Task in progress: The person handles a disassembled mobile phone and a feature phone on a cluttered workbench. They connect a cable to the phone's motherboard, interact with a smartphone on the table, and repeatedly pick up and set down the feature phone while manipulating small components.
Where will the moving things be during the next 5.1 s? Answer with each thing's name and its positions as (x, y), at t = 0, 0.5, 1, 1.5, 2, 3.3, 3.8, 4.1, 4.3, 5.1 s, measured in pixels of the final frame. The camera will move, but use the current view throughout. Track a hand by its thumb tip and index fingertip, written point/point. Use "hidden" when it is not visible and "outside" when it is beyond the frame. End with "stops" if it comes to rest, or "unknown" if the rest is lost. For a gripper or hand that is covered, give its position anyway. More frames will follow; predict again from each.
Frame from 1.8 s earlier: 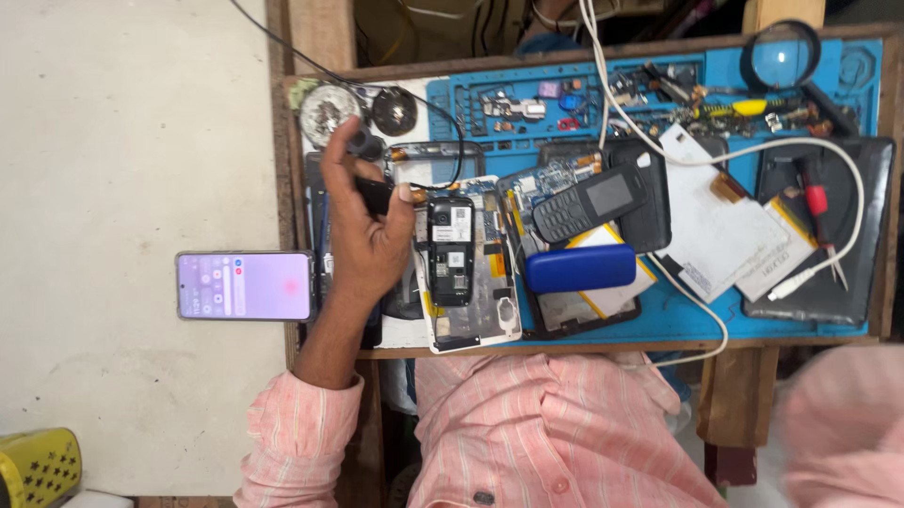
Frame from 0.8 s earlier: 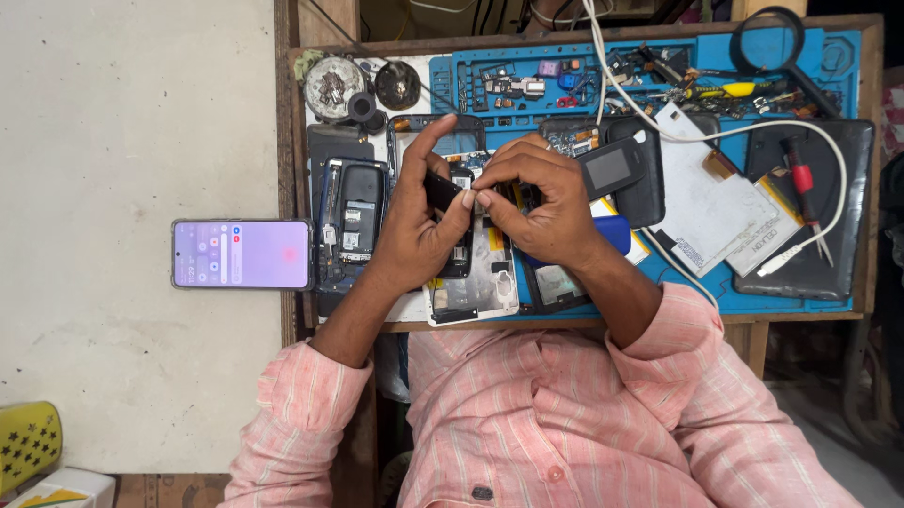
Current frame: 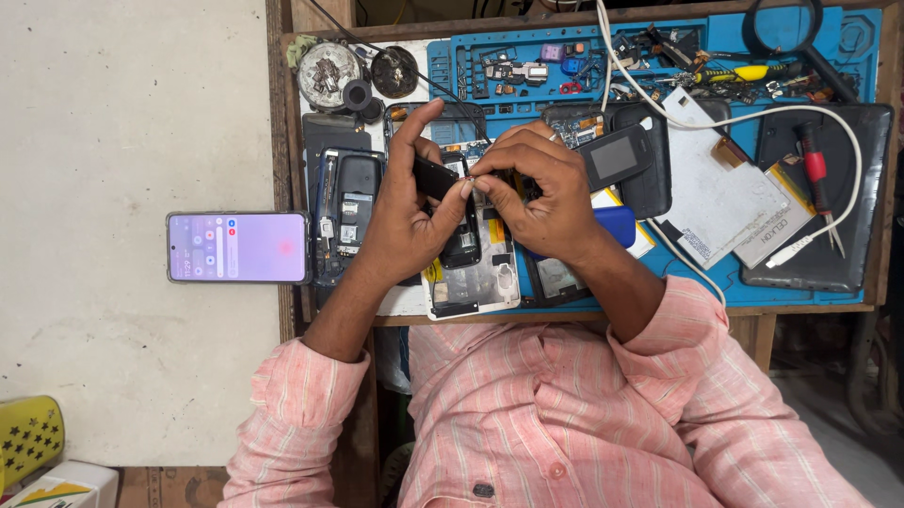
small black display with flex cable: (435, 178) (432, 176) (433, 180) (431, 187) (422, 187) (429, 166) (424, 165) stops
smartphone with lit purple screen: (237, 247) (237, 247) (237, 247) (237, 247) (237, 247) (237, 247) (233, 267) (229, 268) (227, 268) (219, 276)
left hand: (469, 186)/(430, 105) (469, 185)/(428, 105) (463, 184)/(433, 105) (459, 185)/(438, 131) (460, 190)/(432, 123) (449, 167)/(410, 103) (447, 164)/(403, 101) (446, 164)/(405, 98) stops
right hand: (475, 180)/(480, 171) (472, 179)/(479, 170) (471, 183)/(474, 174) (460, 181)/(461, 174) (434, 198)/(432, 177) (273, 337)/(217, 249) (260, 252)/(164, 231) (258, 250)/(155, 253) (259, 244)/(168, 260) (247, 238)/(114, 222)

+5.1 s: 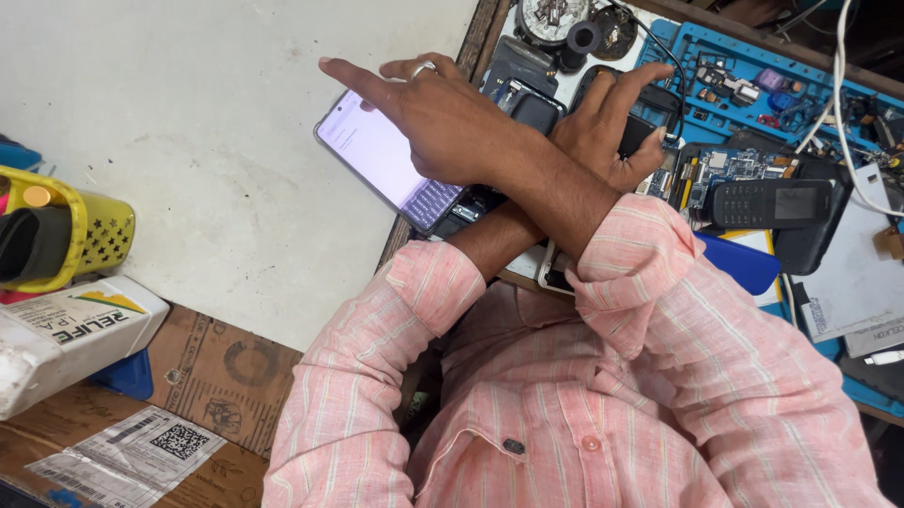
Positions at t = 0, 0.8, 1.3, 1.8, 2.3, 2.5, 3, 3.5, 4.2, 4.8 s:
small black display with flex cable: (637, 135) (637, 137) (636, 138) (636, 137) (642, 135) (638, 136) (655, 141) stops
smartphone with lit purple screen: (388, 158) (388, 158) (388, 158) (381, 156) (408, 146) stops
black keypad feature phone: (770, 203) (770, 203) (770, 203) (770, 203) (770, 203) (762, 204) (743, 205) (736, 205) (733, 206) (746, 208)
left hand: (656, 143)/(664, 65) (655, 143)/(663, 66) (651, 144)/(660, 68) (653, 144)/(660, 67) (654, 141)/(664, 70) (664, 139)/(669, 63) (680, 142)/(699, 75) (680, 146)/(700, 77) stops
right hand: (422, 133)/(328, 56) (425, 127)/(339, 56) (426, 118)/(341, 58) (418, 197)/(355, 70) (479, 202)/(476, 92) (653, 194)/(712, 112) (799, 221)/(840, 190) (782, 218)/(814, 192) (787, 222)/(817, 196) (833, 213)/(873, 199)

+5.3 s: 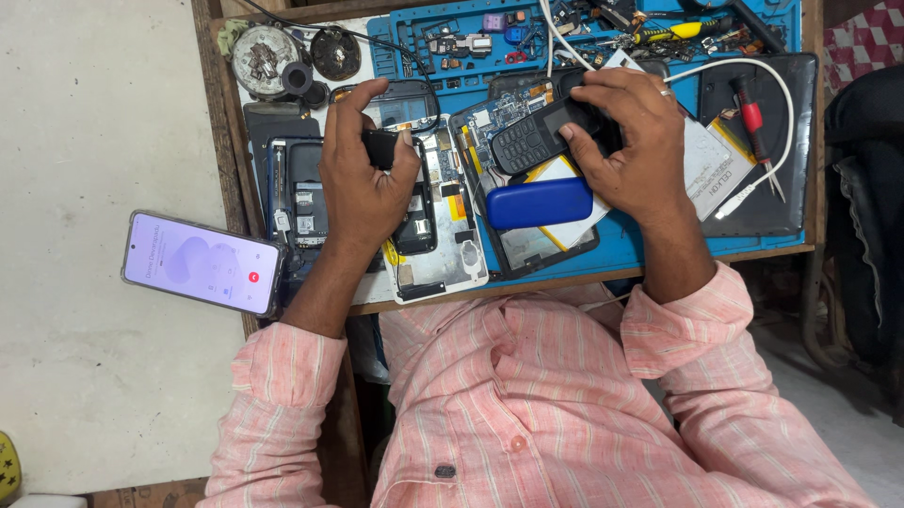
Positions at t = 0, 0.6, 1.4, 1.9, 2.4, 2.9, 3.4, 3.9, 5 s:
small black display with flex cable: (380, 148) (383, 147) (382, 148) (390, 138) stops
black keypad feature phone: (542, 135) (542, 135) (540, 137) (539, 128) (543, 125) (541, 123) (542, 125) (553, 119) (553, 119)
right hand: (564, 129)/(580, 96) (561, 133)/(572, 100) (561, 132)/(572, 100) (567, 121)/(576, 97) (570, 119)/(579, 88) (570, 120)/(579, 89) (572, 123)/(582, 91) (626, 92)/(625, 67) (666, 104)/(651, 56)

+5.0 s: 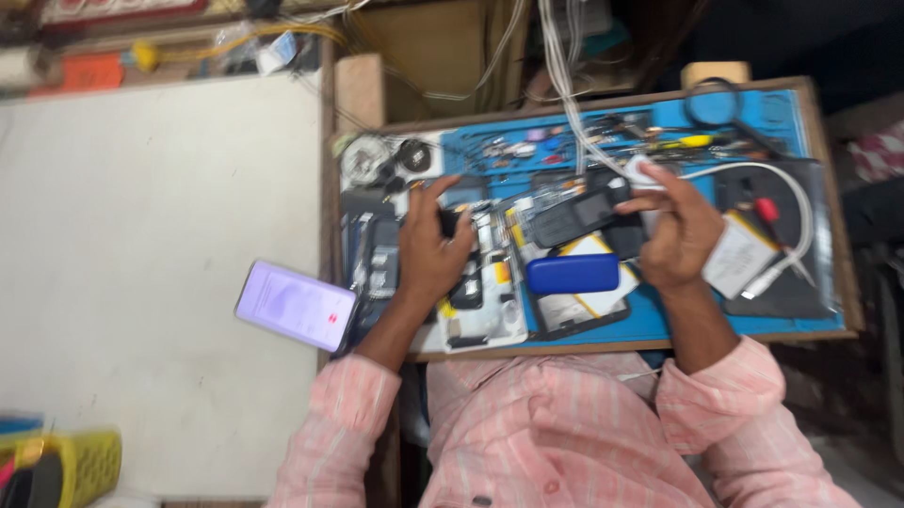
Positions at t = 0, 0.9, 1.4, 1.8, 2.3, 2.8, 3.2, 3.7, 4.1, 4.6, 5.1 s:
right hand: (672, 205)/(653, 169) (662, 206)/(715, 162) (666, 204)/(688, 154) (667, 204)/(682, 155) (670, 203)/(672, 156) (669, 206)/(656, 163) (670, 209)/(642, 173) (664, 204)/(633, 187) (570, 227)/(547, 211) (337, 391)/(312, 310) (340, 394)/(305, 308)

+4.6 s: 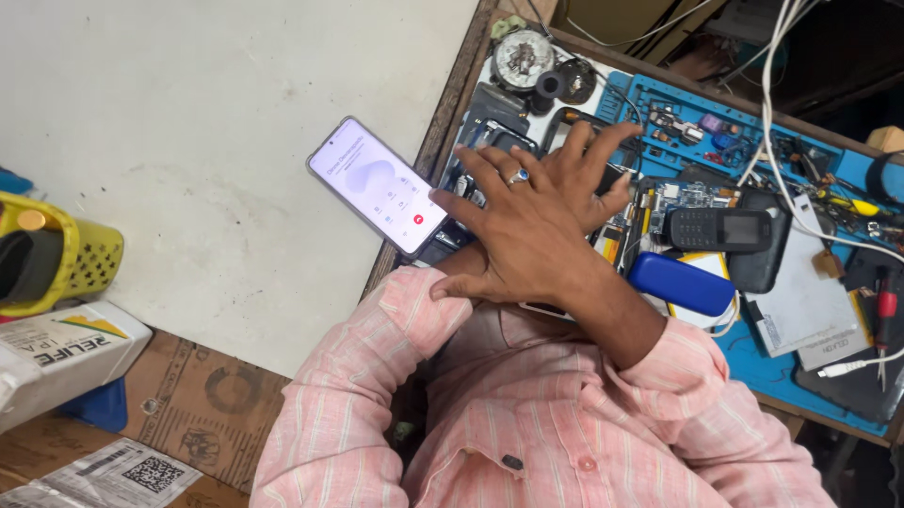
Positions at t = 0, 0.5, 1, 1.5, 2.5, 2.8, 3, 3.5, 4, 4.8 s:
small black display with flex cable: (610, 179) (620, 177) (618, 176) (616, 178) (599, 167) (598, 166) (600, 168) (599, 169) (598, 168) (584, 155)
left hand: (626, 189)/(633, 124) (633, 188)/(636, 122) (629, 188)/(636, 119) (634, 185)/(637, 116) (620, 171)/(621, 121) (612, 172)/(621, 125) (612, 174)/(621, 127) (617, 171)/(619, 128) (614, 174)/(620, 127) (608, 153)/(604, 104)
right hand: (437, 295)/(438, 194) (440, 299)/(428, 188) (449, 301)/(441, 198) (469, 309)/(458, 203) (827, 293)/(858, 280) (801, 300)/(823, 291) (790, 299)/(810, 291) (819, 301)/(818, 290) (823, 306)/(819, 291) (585, 293)/(610, 205)

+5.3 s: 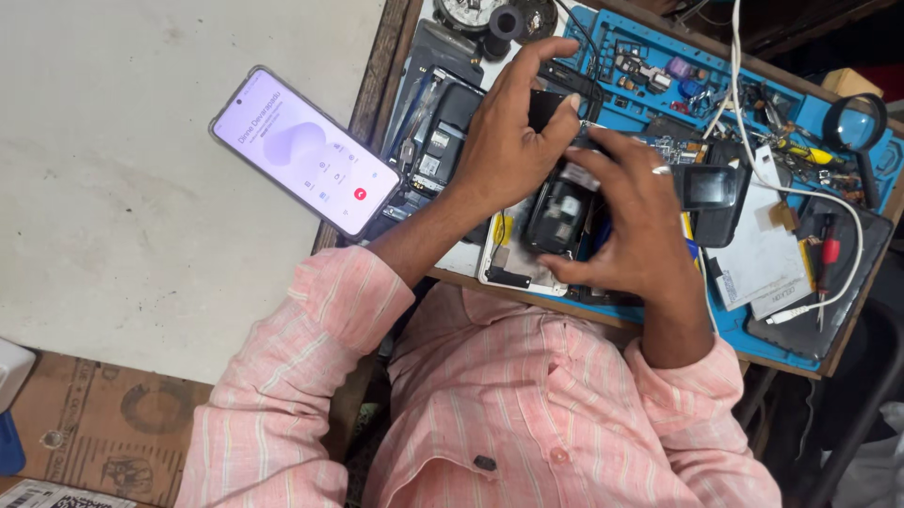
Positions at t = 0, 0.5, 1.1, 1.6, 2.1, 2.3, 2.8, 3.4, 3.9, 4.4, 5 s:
small black display with flex cable: (547, 110) (553, 107) (542, 102) (548, 109) (548, 113) (548, 115) (545, 115) (546, 117) (551, 113) (557, 113) (563, 117)
opened black feature phone body: (564, 202) (660, 199) (641, 184) (648, 141) (648, 141) (648, 141) (648, 141) (648, 141) (691, 141) stops
black keypad feature phone: (698, 186) (698, 186) (698, 186) (698, 186) (698, 186) (698, 186) (698, 186) (698, 186) (735, 191) stops
left hand: (571, 112)/(565, 45) (582, 107)/(583, 45) (577, 97)/(579, 44) (579, 106)/(582, 54) (577, 113)/(573, 57) (575, 113)/(573, 57) (575, 111)/(563, 59) (576, 115)/(570, 60) (581, 112)/(578, 53) (586, 116)/(587, 56) (592, 123)/(593, 60)
right hand: (542, 255)/(576, 149) (625, 247)/(687, 153) (612, 239)/(641, 146) (575, 204)/(584, 166) (574, 197)/(575, 174) (576, 198)/(574, 176) (579, 207)/(568, 174) (584, 207)/(579, 172) (609, 204)/(608, 176) (597, 206)/(597, 174) (587, 207)/(593, 176)

